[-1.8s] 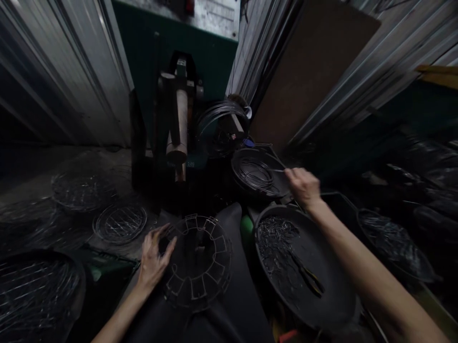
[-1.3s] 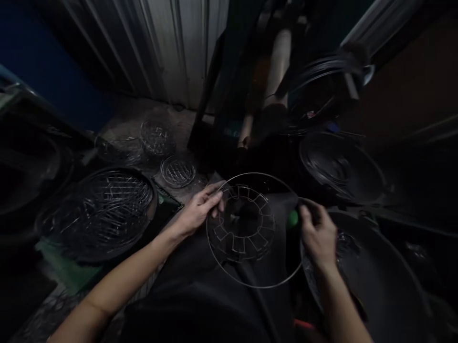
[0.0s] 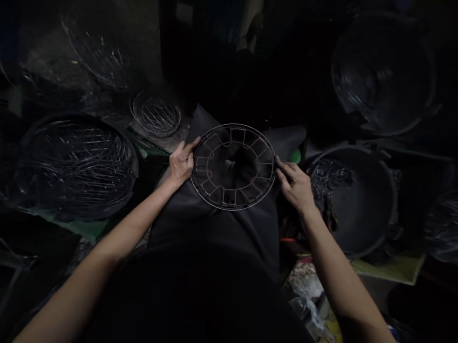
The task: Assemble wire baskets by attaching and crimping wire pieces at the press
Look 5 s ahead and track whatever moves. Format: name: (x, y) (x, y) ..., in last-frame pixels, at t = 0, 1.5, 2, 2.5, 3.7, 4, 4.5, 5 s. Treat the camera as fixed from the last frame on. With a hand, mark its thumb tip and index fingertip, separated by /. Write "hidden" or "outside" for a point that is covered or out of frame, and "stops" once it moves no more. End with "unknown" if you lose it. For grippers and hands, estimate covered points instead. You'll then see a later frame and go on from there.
round wire basket frame: (235, 169) (235, 169) (235, 169) (235, 169) (241, 153) (246, 160) (240, 158) (250, 158)
large wire ring: (233, 166) (225, 175) (225, 175) (225, 175) (252, 144) (252, 149) (243, 148) (252, 148)
small bent wire piece: hidden hidden hidden hidden hidden hidden (269, 168) (289, 170)
left hand: (190, 151)/(197, 140) (176, 158)/(174, 143) (73, 196)/(75, 187) (80, 172)/(75, 165) (252, 158)/(269, 129) (235, 163)/(246, 115) (226, 166)/(224, 128) (232, 173)/(244, 124)

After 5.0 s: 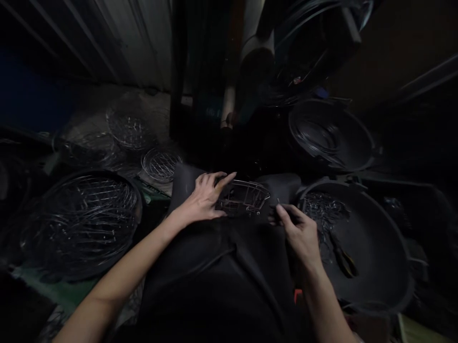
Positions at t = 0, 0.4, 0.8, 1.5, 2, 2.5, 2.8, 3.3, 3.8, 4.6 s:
round wire basket frame: (242, 198) (233, 200) (205, 190) (226, 222) (236, 211) (235, 204) (235, 191) (234, 150) (231, 141) (229, 136)
large wire ring: (242, 190) (233, 192) (204, 181) (226, 222) (237, 203) (235, 193) (235, 181) (234, 144) (231, 135) (229, 130)
small bent wire piece: (275, 207) hidden hidden hidden hidden (246, 198) (243, 186) (234, 145) (230, 135) (228, 130)
left hand: (227, 213)/(231, 173) (208, 216)/(199, 173) (231, 195)/(253, 168) (198, 231)/(203, 197) (218, 204)/(211, 208) (222, 213)/(228, 184) (221, 202)/(228, 178) (215, 165)/(221, 139) (215, 156)/(217, 131) (212, 151)/(216, 125)
right hand: (274, 205)/(271, 207) (277, 213)/(278, 214) (292, 211)/(290, 211) (275, 198)/(271, 200) (313, 207)/(308, 209) (246, 201)/(246, 208) (243, 188)/(242, 195) (235, 145)/(233, 151) (231, 137)/(230, 142) (229, 131)/(228, 137)

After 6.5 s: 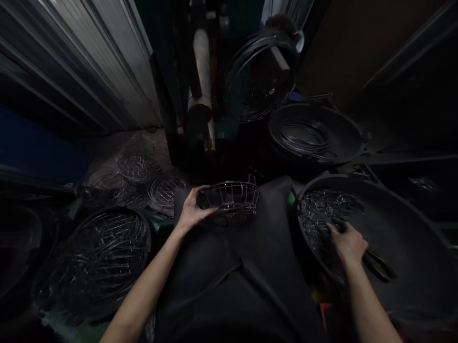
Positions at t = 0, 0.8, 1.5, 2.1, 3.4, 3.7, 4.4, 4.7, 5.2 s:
round wire basket frame: (228, 199) (232, 204) (212, 165) (211, 160) (228, 203) (227, 204) (227, 187) (221, 182) (214, 172)
large wire ring: (228, 193) (232, 196) (211, 159) (209, 154) (228, 198) (227, 198) (227, 181) (220, 176) (212, 166)
small bent wire piece: hidden (239, 203) (212, 162) (210, 156) hidden hidden hidden hidden hidden
small bent wire piece: hidden hidden hidden hidden hidden hidden (243, 189) (226, 177) (213, 167)
left hand: (217, 207)/(207, 184) (219, 213)/(220, 187) (203, 179)/(200, 159) (203, 173)/(199, 154) (216, 215)/(206, 180) (213, 211)/(195, 185) (214, 198)/(216, 175) (210, 195)/(210, 173) (203, 185)/(200, 164)
right hand: (329, 222)/(335, 221) (240, 206)/(242, 212) (211, 166)/(215, 171) (210, 161)/(213, 164) (310, 229)/(310, 231) (322, 223)/(324, 224) (244, 193)/(244, 195) (224, 181)/(228, 184) (213, 170)/(216, 176)

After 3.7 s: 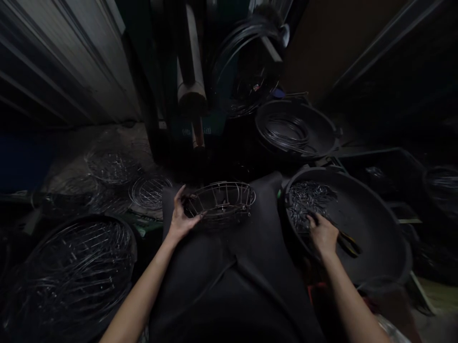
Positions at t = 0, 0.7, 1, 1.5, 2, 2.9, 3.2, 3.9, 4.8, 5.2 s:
round wire basket frame: (220, 203) (221, 185) (215, 181) (207, 170) (204, 159) (203, 153) (216, 183) (221, 200) (211, 176) (213, 175)
large wire ring: (220, 196) (221, 179) (214, 174) (205, 163) (202, 153) (201, 147) (214, 177) (220, 195) (209, 171) (211, 168)
small bent wire piece: hidden (238, 188) (220, 175) (206, 165) (203, 155) (202, 151) hidden hidden hidden hidden
left hand: (205, 211)/(185, 184) (207, 198)/(209, 173) (202, 195)/(202, 171) (194, 185)/(191, 162) (193, 174)/(187, 153) (191, 167)/(187, 146) (204, 191)/(204, 167) (206, 206)/(196, 179) (197, 187)/(193, 164) (197, 186)/(200, 163)
right hand: (306, 214)/(307, 215) (240, 192)/(239, 193) (219, 180)/(222, 183) (206, 169)/(210, 174) (203, 158)/(206, 164) (202, 155)/(204, 158) (306, 192)/(308, 190) (309, 215)/(312, 219) (255, 202)/(261, 204) (214, 171)/(217, 178)

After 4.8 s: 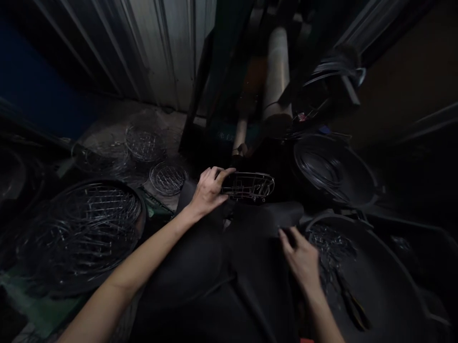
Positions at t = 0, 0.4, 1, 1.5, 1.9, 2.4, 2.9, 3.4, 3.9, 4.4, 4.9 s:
round wire basket frame: (245, 187) (250, 187) (244, 175) (245, 167) (243, 163) (243, 204) (243, 219) (249, 215) (253, 196) (249, 181) (246, 170)
large wire ring: (245, 181) (250, 180) (244, 168) (245, 160) (243, 157) (244, 198) (244, 214) (250, 209) (253, 189) (249, 174) (247, 163)
small bent wire piece: hidden (256, 181) (247, 169) (247, 162) (246, 161) hidden hidden hidden hidden hidden hidden
small bent wire piece: hidden hidden hidden hidden hidden hidden hidden (283, 223) (252, 190) (249, 173) (247, 164)
left hand: (227, 192)/(233, 170) (228, 191)/(242, 171) (225, 183)/(234, 162) (226, 175)/(234, 154) (228, 169)/(233, 152) (236, 205)/(253, 186) (228, 223)/(238, 194) (227, 210)/(245, 191) (230, 202)/(245, 182) (223, 182)/(241, 166) (226, 177)/(236, 158)
right hand: (283, 229)/(284, 232) (257, 185)/(254, 192) (247, 172)/(245, 179) (247, 165)/(245, 171) (246, 163)/(242, 169) (322, 242)/(325, 244) (321, 261)/(324, 264) (288, 230)/(287, 233) (252, 194)/(251, 199) (250, 177)/(249, 181) (247, 167)/(246, 172)

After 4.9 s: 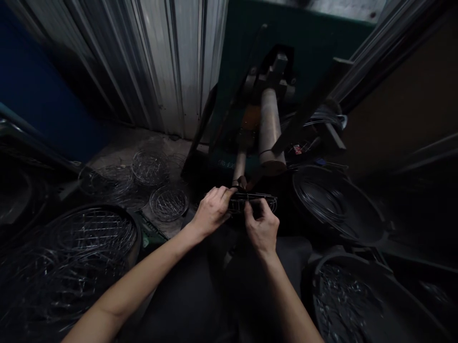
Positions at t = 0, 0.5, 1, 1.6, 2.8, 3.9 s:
round wire basket frame: (248, 204) (242, 196) (252, 222) (248, 246) (252, 237) (243, 211)
large wire ring: (248, 197) (242, 190) (253, 216) (249, 239) (252, 230) (244, 205)
left hand: (228, 209)/(238, 191) (227, 200)/(235, 186) (230, 224)/(241, 201) (224, 252)/(221, 218) (229, 239)/(240, 216) (230, 219)/(240, 200)
right hand: (248, 202)/(248, 206) (246, 199)/(246, 203) (317, 258)/(317, 256) (326, 313)/(325, 316) (280, 286)/(276, 283) (248, 209)/(245, 211)

